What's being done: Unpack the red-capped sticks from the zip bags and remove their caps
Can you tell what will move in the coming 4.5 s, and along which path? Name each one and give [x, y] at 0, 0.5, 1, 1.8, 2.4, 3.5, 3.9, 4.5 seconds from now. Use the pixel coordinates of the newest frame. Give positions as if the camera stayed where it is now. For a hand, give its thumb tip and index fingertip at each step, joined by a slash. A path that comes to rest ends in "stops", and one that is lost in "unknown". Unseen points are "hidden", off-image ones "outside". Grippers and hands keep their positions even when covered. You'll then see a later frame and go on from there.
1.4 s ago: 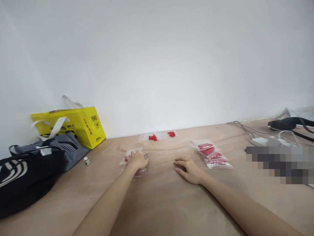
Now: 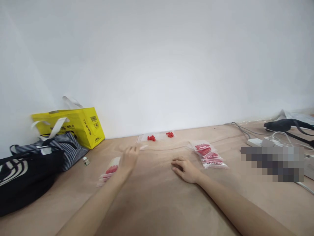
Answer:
clear zip bag: [132, 151] [159, 168] [162, 168] [163, 167] [163, 167] [160, 168] [160, 166] [158, 172]
left hand: [133, 154]/[139, 148] [160, 186]/[157, 164] [161, 183]/[162, 180] [162, 180]/[164, 184] [164, 179]/[167, 183] [156, 169]/[157, 174] [157, 172]/[160, 172] [159, 179]/[160, 167]
right hand: [174, 169]/[170, 165] [176, 168]/[171, 164] [168, 180]/[167, 178] [167, 180]/[170, 183] [168, 180]/[168, 179] [164, 182]/[164, 184] [172, 169]/[171, 173] [171, 175]/[165, 167]

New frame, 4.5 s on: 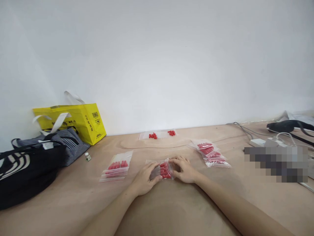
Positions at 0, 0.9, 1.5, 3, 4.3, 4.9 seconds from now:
clear zip bag: [160, 169] [159, 169] [159, 169] [154, 169] [156, 166] [155, 164]
bunch of red-capped sticks: hidden [164, 167] [167, 165] [180, 158] [171, 153] [171, 153]
bunch of red-capped sticks: hidden hidden hidden hidden [164, 169] [187, 151]
left hand: [161, 176]/[162, 164] [159, 177]/[161, 166] [160, 177]/[161, 167] [152, 176]/[152, 167] [156, 172]/[157, 164] [153, 169]/[152, 162]
right hand: [173, 172]/[167, 165] [166, 170]/[167, 167] [170, 172]/[169, 170] [185, 155]/[187, 156] [167, 168]/[168, 169] [190, 152]/[187, 152]

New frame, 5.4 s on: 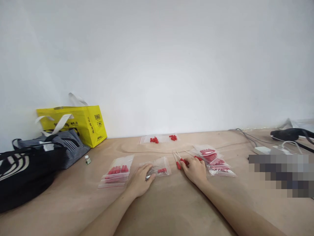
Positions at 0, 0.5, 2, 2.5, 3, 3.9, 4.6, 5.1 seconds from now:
clear zip bag: [158, 168] [157, 167] [103, 159] [86, 177] stops
clear zip bag: [119, 167] [119, 167] [119, 167] [125, 165] [126, 163] [153, 162] [156, 163] [154, 165]
red-capped stick: [160, 171] [162, 171] [180, 158] stops
left hand: [154, 174]/[153, 166] [158, 175]/[158, 166] [104, 162]/[103, 169] [121, 171]/[123, 164] [130, 167]/[136, 165] [159, 174]/[161, 177] stops
right hand: [182, 162]/[183, 163] [168, 168]/[168, 169] [173, 166]/[173, 167] [193, 157]/[192, 157] [189, 157]/[189, 158] [167, 172]/[166, 173] [166, 173]/[164, 175] [165, 174]/[165, 179]

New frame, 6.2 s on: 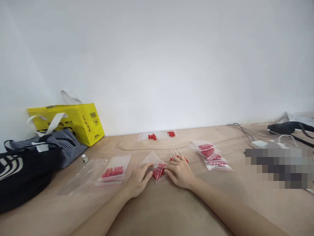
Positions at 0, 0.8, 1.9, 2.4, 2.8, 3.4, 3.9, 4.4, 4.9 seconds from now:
clear zip bag: [154, 167] [151, 173] [153, 171] [153, 171] [155, 173] [155, 173] [154, 174] [154, 171] [150, 171]
bunch of red-capped sticks: hidden [157, 174] [191, 151] [185, 156] stops
bunch of red-capped sticks: hidden hidden [157, 168] [157, 168] [157, 168] [157, 170] [163, 170] [197, 151] [189, 156]
left hand: [152, 173]/[155, 167] [155, 180]/[157, 171] [152, 176]/[153, 170] [153, 177]/[154, 171] [151, 173]/[154, 169] [149, 174]/[155, 166] [148, 173]/[153, 167] [147, 171]/[148, 164] [164, 181]/[166, 168]
right hand: [166, 172]/[165, 172] [163, 185]/[162, 177] [192, 151]/[193, 151] [179, 159]/[182, 157] [176, 164]/[174, 165] [161, 175]/[160, 172] [164, 172]/[163, 171] [197, 153]/[196, 152] [189, 159]/[187, 159]

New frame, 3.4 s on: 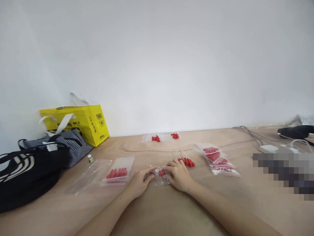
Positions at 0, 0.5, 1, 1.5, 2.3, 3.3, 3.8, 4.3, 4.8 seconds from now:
clear zip bag: [159, 175] [158, 176] [158, 173] [155, 173] [96, 171] [95, 174] stops
clear zip bag: [119, 170] [119, 170] [119, 170] [119, 170] [119, 170] [126, 163] [163, 167] [162, 166] [163, 165]
bunch of red-capped sticks: [161, 172] [167, 172] [202, 154] [194, 159] [193, 159] [193, 160] [195, 162] stops
left hand: [153, 176]/[159, 168] [152, 175]/[156, 168] [151, 172]/[151, 166] [167, 184]/[170, 170] [109, 162]/[107, 164] [129, 171]/[135, 171] [165, 180]/[167, 173] [163, 178]/[162, 181] [163, 177]/[163, 180]
right hand: [164, 177]/[163, 174] [168, 175]/[167, 174] [202, 156]/[200, 154] [193, 162]/[191, 161] [193, 164]/[191, 163] [194, 164]/[190, 163] [176, 178]/[173, 174] [171, 173]/[170, 177] [171, 174]/[167, 175]

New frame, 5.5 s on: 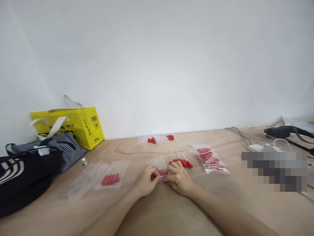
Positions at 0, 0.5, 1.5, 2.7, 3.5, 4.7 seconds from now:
clear zip bag: [158, 168] [159, 172] [153, 182] [153, 182] [149, 179] [144, 178]
bunch of red-capped sticks: hidden hidden [159, 182] [163, 180] [170, 180] [163, 162]
left hand: [161, 177]/[158, 181] [157, 173]/[158, 175] [157, 191]/[160, 174] [155, 190]/[159, 175] [150, 185]/[154, 172] [146, 183]/[150, 170]
right hand: [165, 178]/[161, 182] [164, 182]/[163, 186] [169, 188]/[163, 187] [164, 192]/[163, 184] [171, 185]/[169, 182] [162, 176]/[163, 172]

